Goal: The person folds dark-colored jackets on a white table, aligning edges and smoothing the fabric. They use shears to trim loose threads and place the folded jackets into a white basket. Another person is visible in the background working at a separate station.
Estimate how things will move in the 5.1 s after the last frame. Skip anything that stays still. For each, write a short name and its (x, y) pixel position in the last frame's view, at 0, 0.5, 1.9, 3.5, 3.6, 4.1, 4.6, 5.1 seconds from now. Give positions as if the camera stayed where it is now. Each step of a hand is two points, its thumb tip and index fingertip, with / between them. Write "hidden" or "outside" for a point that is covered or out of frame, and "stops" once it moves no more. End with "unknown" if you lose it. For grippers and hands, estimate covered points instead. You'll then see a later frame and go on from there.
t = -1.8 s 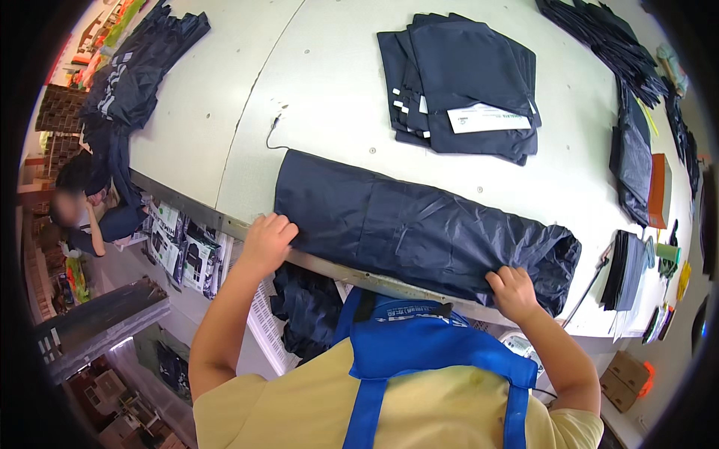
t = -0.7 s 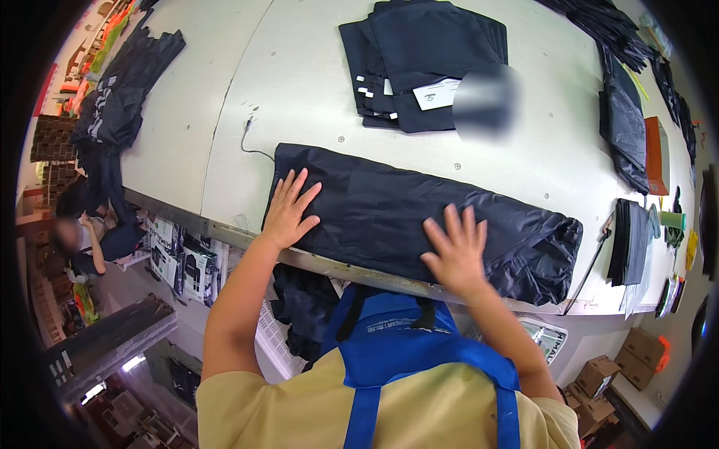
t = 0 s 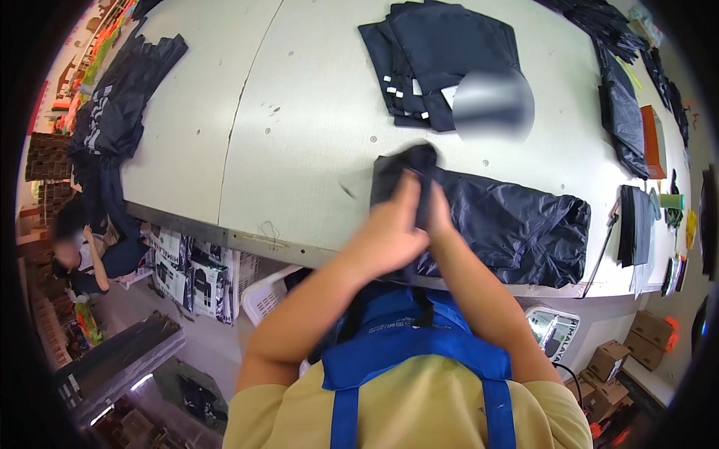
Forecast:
dark navy jacket: (477, 224) (503, 236) (534, 238) (566, 247) (566, 247) (547, 246) (591, 215) (547, 214)
folded dark navy pants: (635, 227) (635, 227) (637, 230) (490, 218) (493, 220) (492, 212) (491, 204) hidden
left hand: (419, 232)/(406, 171) (463, 239)/(464, 196) (467, 277)/(462, 269) (470, 242)/(478, 204) (472, 245)/(478, 205) unknown
right hand: (430, 171)/(404, 170) (498, 203)/(507, 179) (641, 264)/(640, 263) (518, 259)/(519, 245) (520, 258)/(522, 245) (572, 242)/(585, 234) (628, 217)/(621, 202) (511, 277)/(511, 247)

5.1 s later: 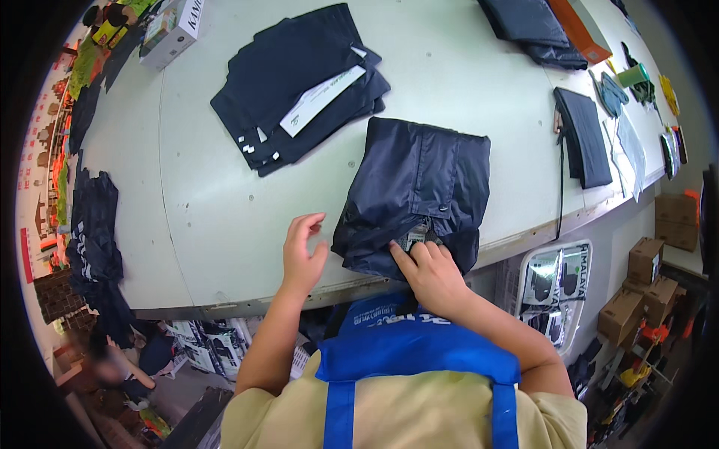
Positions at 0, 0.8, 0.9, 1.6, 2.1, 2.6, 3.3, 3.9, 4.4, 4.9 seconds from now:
dark navy jacket: (416, 193) (406, 200) (408, 201) (402, 199) (400, 199) (399, 197) (399, 203) stops
thread snips with black cord: (558, 123) (558, 123) (558, 123) (542, 118) (422, 232) (419, 239) (444, 219) (443, 238) (434, 238) (439, 231)
left hand: (347, 244)/(342, 212) (387, 265)/(394, 256) (387, 259)/(392, 251) (390, 254)/(389, 249) (390, 255)/(393, 254) (391, 254)/(393, 254) (440, 264)/(439, 255) (434, 250)/(424, 256) stops
right hand: (415, 270)/(397, 243) (493, 188)/(494, 177) (528, 137)/(536, 127) (535, 123)/(532, 125) (426, 243)/(429, 225) (421, 248)/(433, 236) (447, 243)/(441, 230) (452, 248)/(454, 231) (445, 248)/(446, 233) (446, 242)/(450, 230)

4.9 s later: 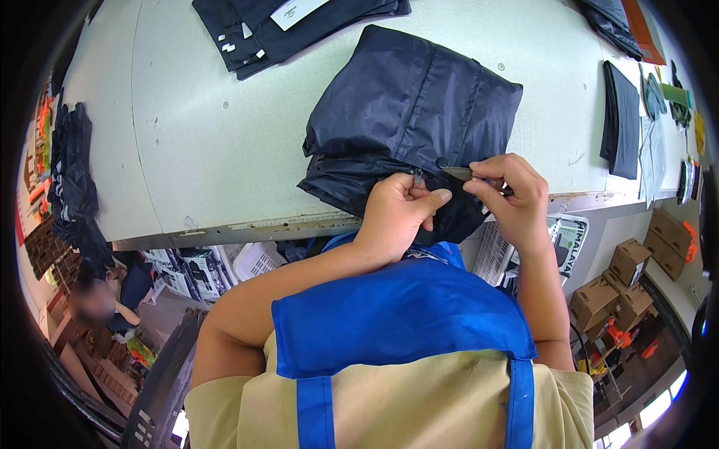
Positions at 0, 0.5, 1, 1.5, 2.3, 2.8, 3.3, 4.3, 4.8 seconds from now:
thread snips with black cord: (466, 175) (450, 184) (454, 185) (452, 187) (562, 128) stops
left hand: (447, 196)/(433, 201) (446, 198)/(432, 202) (447, 197)/(428, 202) (444, 198)/(427, 201) (321, 193)/(325, 166) (333, 209)/(330, 196) (430, 196)/(427, 189) (430, 192)/(422, 188) (424, 197)/(416, 195)
right hand: (467, 189)/(475, 175) (468, 196)/(471, 184) (469, 197)/(476, 185) (465, 200)/(471, 186) (555, 128)/(570, 122) (478, 221)/(496, 216) (478, 206)/(476, 193) (475, 206)/(470, 191) (474, 206)/(469, 192)

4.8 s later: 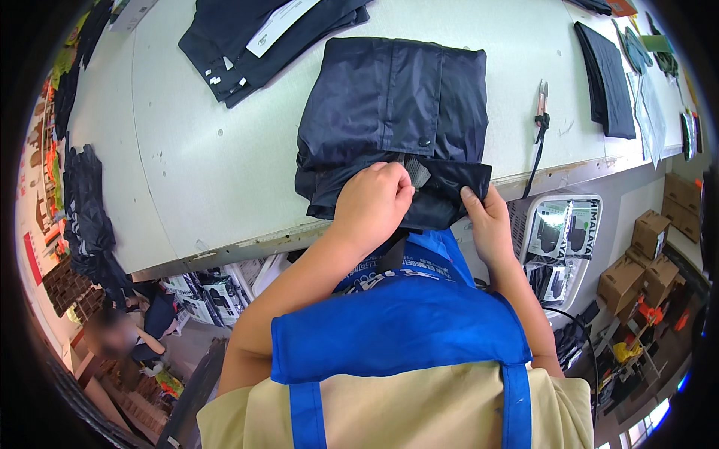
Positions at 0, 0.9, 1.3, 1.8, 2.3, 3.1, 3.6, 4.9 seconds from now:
dark navy jacket: (393, 126) (389, 134) (389, 136) (389, 137) (392, 131) (417, 133) stops
thread snips with black cord: (541, 100) (499, 191) (428, 201) (420, 198) (535, 130) (542, 147) stops
left hand: (409, 189)/(400, 188) (400, 190)/(397, 184) (401, 189)/(396, 185) (401, 192)/(398, 187) (299, 158)/(301, 159) (371, 173)/(347, 150) (403, 205)/(378, 160) (404, 168)/(408, 153)
right hand: (462, 190)/(456, 179) (506, 176)/(480, 164) (440, 216)/(439, 194) (433, 210)/(432, 199) (506, 148)/(520, 131) (504, 192)/(488, 179) (469, 115)/(505, 95) (461, 140)/(460, 114)

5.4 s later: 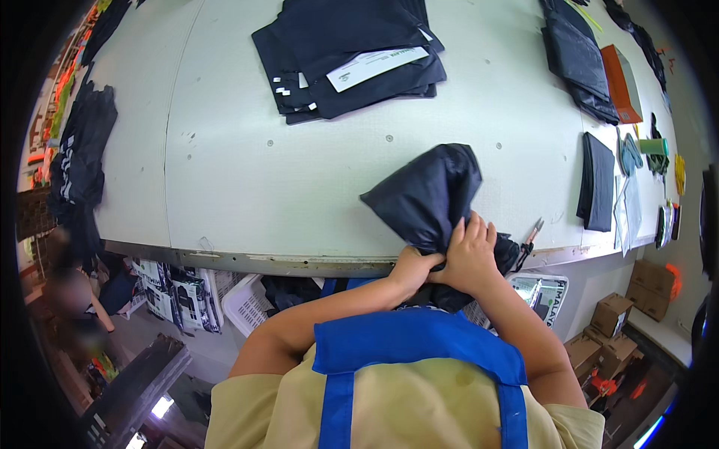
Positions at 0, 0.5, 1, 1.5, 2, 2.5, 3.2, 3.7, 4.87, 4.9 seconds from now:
dark navy jacket: (433, 213) (454, 199) (442, 188) (406, 257) (433, 284) (435, 266) (421, 251) (428, 251) (411, 241) (404, 237)
dark fabric pouch with white label: (354, 45) (350, 42) (332, 175) (328, 159) (328, 154) (428, 160) (422, 165) (405, 167) (417, 166) (422, 168)
left hand: (439, 255)/(443, 240) (333, 108)/(306, 103) (347, 249)/(330, 228) (328, 217)/(345, 187) (397, 251)/(411, 227) (367, 260)/(362, 234) (382, 268)/(393, 228) (409, 248)/(386, 218) (383, 239)/(351, 193) (372, 220)/(345, 179)
right hand: (432, 274)/(465, 218) (458, 247)/(491, 198) (451, 233)/(475, 179) (460, 272)/(430, 237) (418, 263)/(430, 193) (432, 240)/(441, 206) (434, 196)/(434, 178) (423, 194)/(417, 168) (452, 209)/(465, 195) (450, 217)/(461, 203)

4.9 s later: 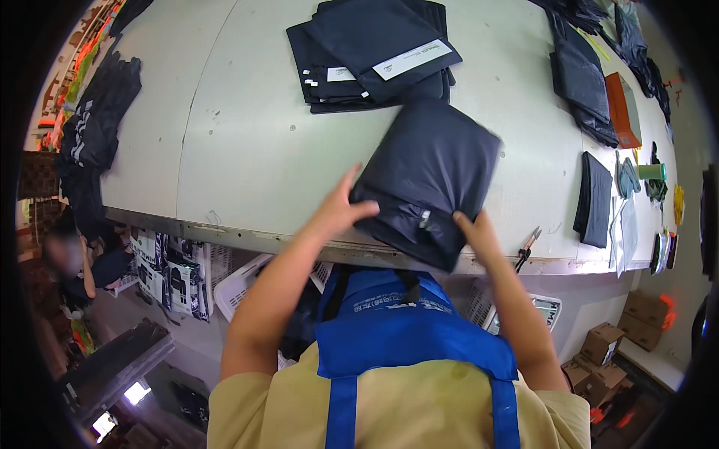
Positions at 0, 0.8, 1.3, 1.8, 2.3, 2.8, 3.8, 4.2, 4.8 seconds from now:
dark navy jacket: (410, 230) (405, 206) (420, 204) (423, 209) (414, 243) (401, 225) hidden hidden hidden
dark fabric pouch with white label: (433, 166) (458, 235) (460, 231) (458, 233) (462, 221) (455, 208) (451, 211) (450, 198) (450, 202)
left hand: (382, 208)/(360, 170) (414, 198)/(412, 193) (410, 188)/(425, 197) (407, 212)/(399, 209) (414, 176)/(405, 179) (382, 210)/(372, 207) (391, 229)/(390, 211) (394, 200)/(391, 188) (411, 183)/(411, 169)
right hand: (454, 215)/(465, 206) (413, 190)/(424, 153) (420, 187)/(427, 154) (421, 178)/(423, 166) (420, 185)/(428, 178) (404, 242)/(401, 209) (393, 225)/(407, 188) (398, 243)/(412, 198) (427, 177)/(427, 154)

